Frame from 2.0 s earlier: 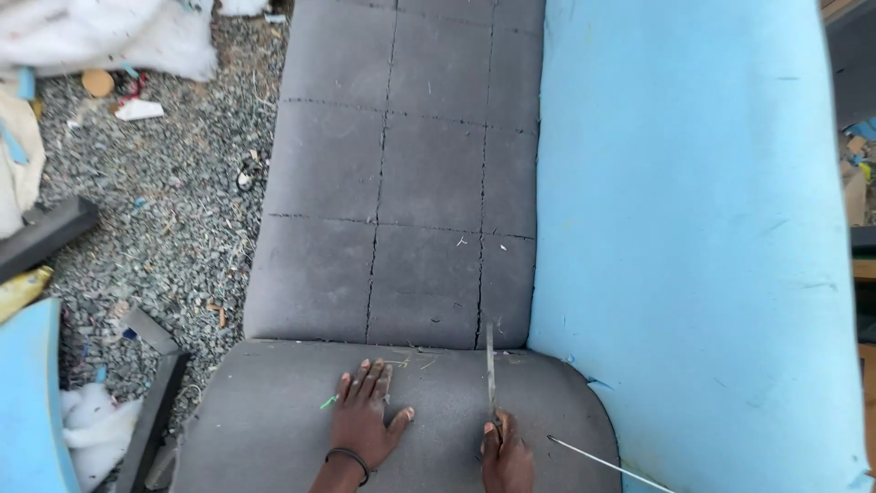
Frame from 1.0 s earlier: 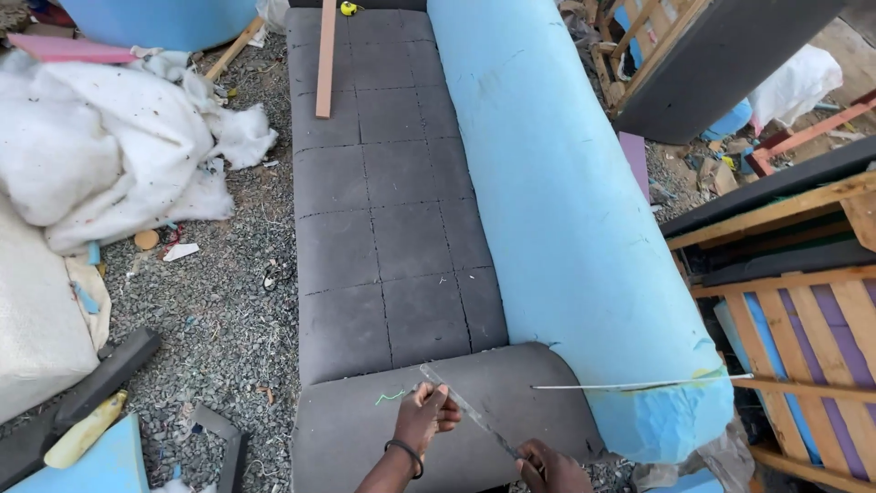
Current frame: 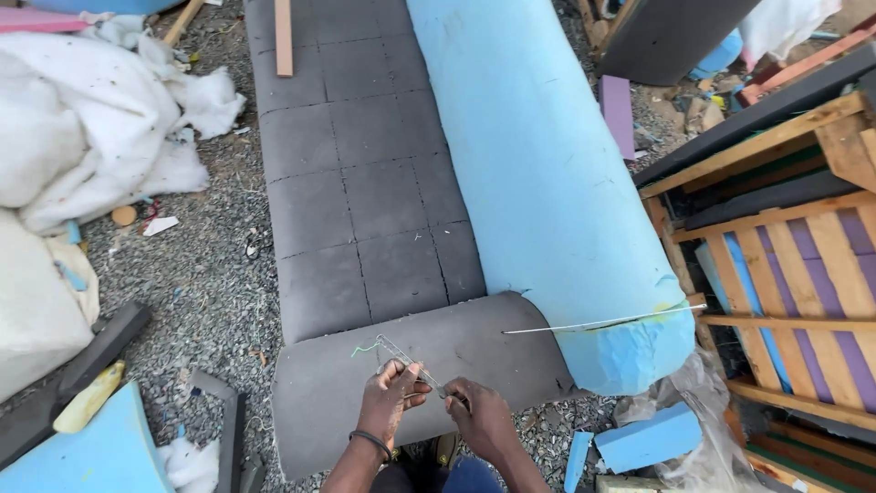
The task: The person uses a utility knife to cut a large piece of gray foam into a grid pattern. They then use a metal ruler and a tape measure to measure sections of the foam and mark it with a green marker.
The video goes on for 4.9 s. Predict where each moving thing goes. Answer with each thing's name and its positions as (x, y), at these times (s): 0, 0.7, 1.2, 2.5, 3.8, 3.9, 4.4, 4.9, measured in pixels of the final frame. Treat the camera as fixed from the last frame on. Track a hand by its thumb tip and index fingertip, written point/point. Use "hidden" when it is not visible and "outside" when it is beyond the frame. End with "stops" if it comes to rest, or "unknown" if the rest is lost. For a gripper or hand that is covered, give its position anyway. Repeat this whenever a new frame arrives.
flat metal hacksaw blade: (427, 378) (467, 400) (680, 334) (807, 247) (434, 351) (428, 352) (428, 381) (407, 402)
long upholstery needle: (605, 322) (605, 322) (593, 323) (724, 244) stops
left hand: (417, 366)/(414, 377) (434, 376)/(440, 389) (422, 396)/(422, 394) (439, 323)/(442, 326) (421, 305)/(438, 316) (408, 304)/(428, 317) (407, 344)/(424, 349) (393, 362)/(409, 364)
right hand: (450, 398)/(445, 400) (489, 421)/(483, 418) (667, 315)/(674, 326) (789, 238)/(769, 242) (460, 385)/(464, 407) (468, 398)/(477, 421) (468, 386)/(470, 384) (445, 447)/(452, 461)

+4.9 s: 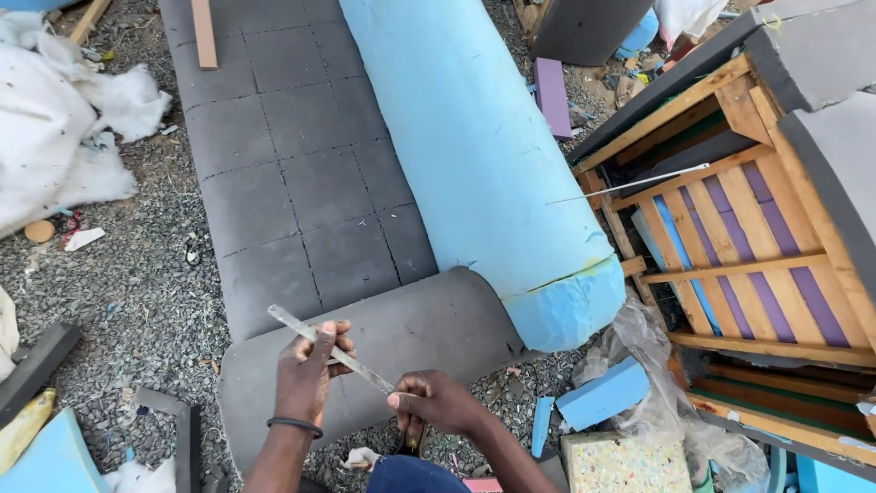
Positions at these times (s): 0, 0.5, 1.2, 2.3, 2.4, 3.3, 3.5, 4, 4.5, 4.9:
flat metal hacksaw blade: (349, 363) (268, 375) (244, 405) (1, 319) outside (25, 277) (24, 253) outside outside outside
left hand: (330, 324)/(349, 327) (270, 340)/(287, 344) (249, 365)/(268, 376) (10, 268)/(33, 284) outside/(20, 282) (39, 224)/(57, 241) (42, 208)/(58, 224) outside (9, 61)/(29, 72) (5, 37)/(22, 49)
right hand: (390, 400)/(398, 413) (266, 400)/(271, 410) (226, 422)/(223, 443) outside outside (13, 256)/(28, 263) (1, 231)/(19, 238) outside outside outside

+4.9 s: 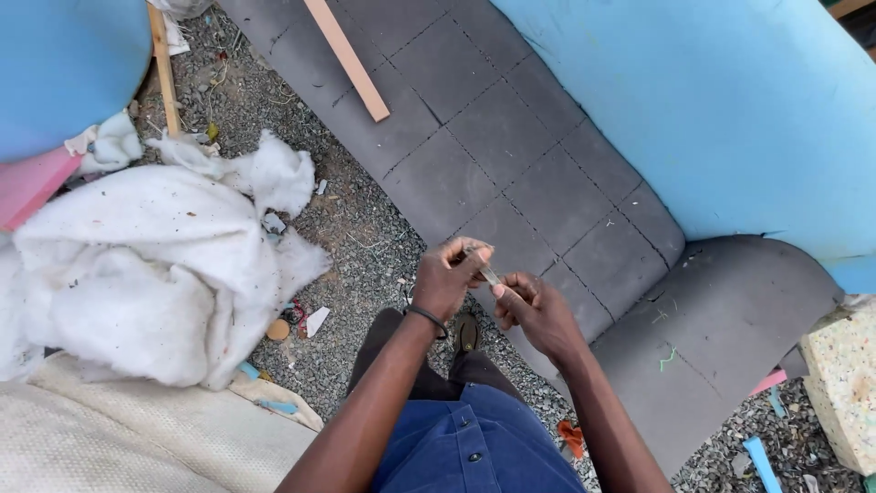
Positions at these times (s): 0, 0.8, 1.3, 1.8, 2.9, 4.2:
flat metal hacksaw blade: (498, 285) (401, 182) (408, 112) (384, 110) (461, 116) (374, 150)
left hand: (489, 250)/(487, 249) (386, 129)/(385, 141) (400, 91)/(389, 107) (370, 71)/(373, 80) (410, 147)/(432, 136) outside
right hand: (494, 286)/(491, 295) (389, 195)/(401, 217) (386, 103)/(396, 115) (381, 102)/(385, 117) (443, 112)/(455, 122) (382, 146)/(379, 164)

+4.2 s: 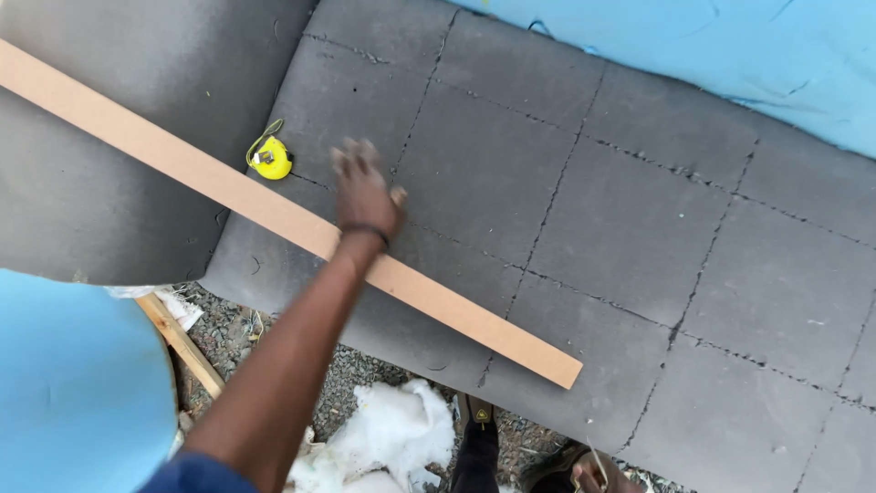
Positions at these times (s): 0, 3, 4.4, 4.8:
flat metal hacksaw blade: (600, 468) hidden outside outside
yellow tape measure: (271, 159) outside outside outside
left hand: (402, 187)/(363, 140) outside outside outside
right hand: (626, 474)/(620, 485) outside outside outside

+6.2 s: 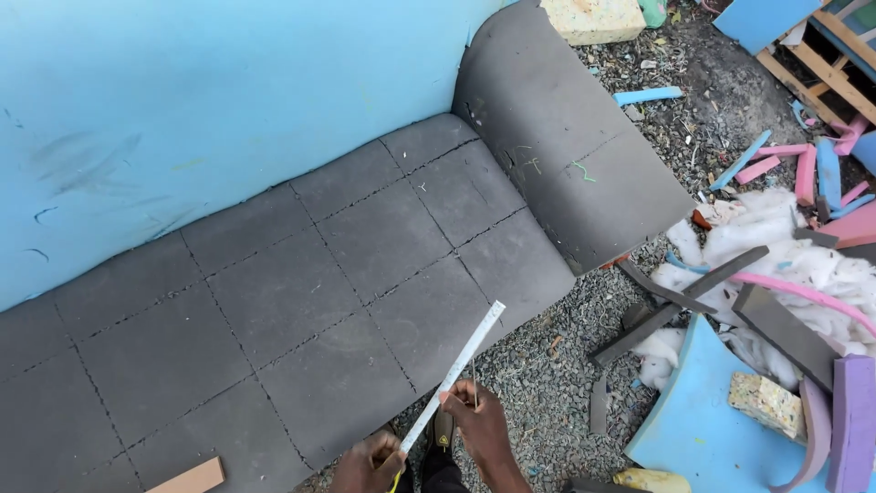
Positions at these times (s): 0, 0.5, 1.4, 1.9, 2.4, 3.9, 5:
flat metal hacksaw blade: (475, 404) (540, 364) (709, 241) (630, 170) (610, 164) (673, 181) (728, 205)
yellow tape measure: (391, 477) (452, 436) (613, 320) (599, 274) (596, 286) (670, 276) (673, 233)
left hand: (408, 441)/(395, 463) (458, 396)/(455, 412) (597, 294)/(598, 298) (583, 257)/(580, 257) (582, 274)/(582, 273) (653, 280)/(643, 274) (657, 244)/(646, 242)
right hand: (442, 392)/(450, 406) (529, 354)/(514, 351) (698, 231)/(695, 240) (625, 169)/(621, 169) (612, 167)/(610, 166) (650, 197)/(659, 196) (719, 226)/(692, 237)

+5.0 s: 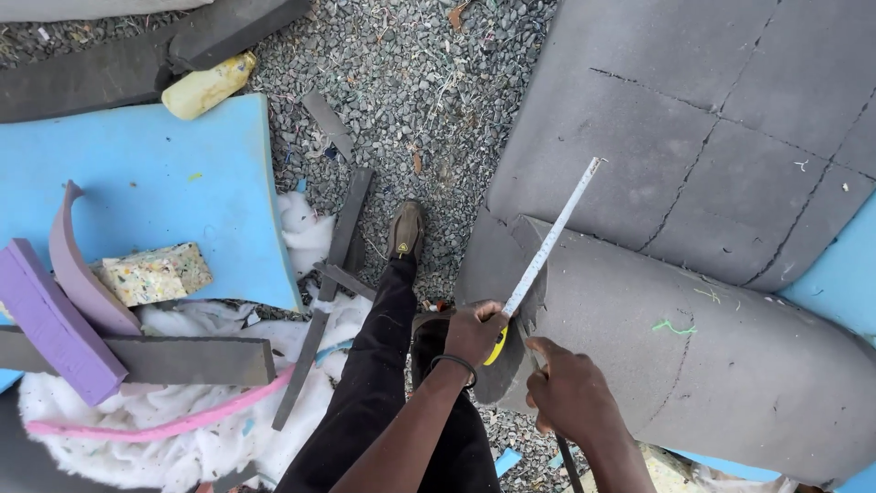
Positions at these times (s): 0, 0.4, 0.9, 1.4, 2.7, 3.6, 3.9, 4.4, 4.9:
flat metal hacksaw blade: (552, 411) (543, 406) (624, 460) outside (682, 432) (675, 435) (664, 425) (657, 430) (672, 457)
yellow tape measure: (494, 341) (497, 341) (482, 331) (490, 339) (483, 330) (485, 329) (487, 329) (485, 329) (494, 289)
left hand: (505, 313)/(505, 308) (504, 313)/(508, 314) (504, 331)/(503, 337) (506, 345)/(497, 353) (500, 338)/(501, 334) (501, 334)/(503, 329) (502, 335)/(502, 329) (501, 332)/(504, 333) (513, 298)/(506, 296)
right hand: (539, 376)/(527, 340) (525, 378)/(535, 342) (631, 477)/(620, 457) outside (685, 462)/(676, 452) (672, 458)/(667, 455) (661, 446)/(654, 442) (656, 451)/(651, 448) (676, 479)/(665, 477)

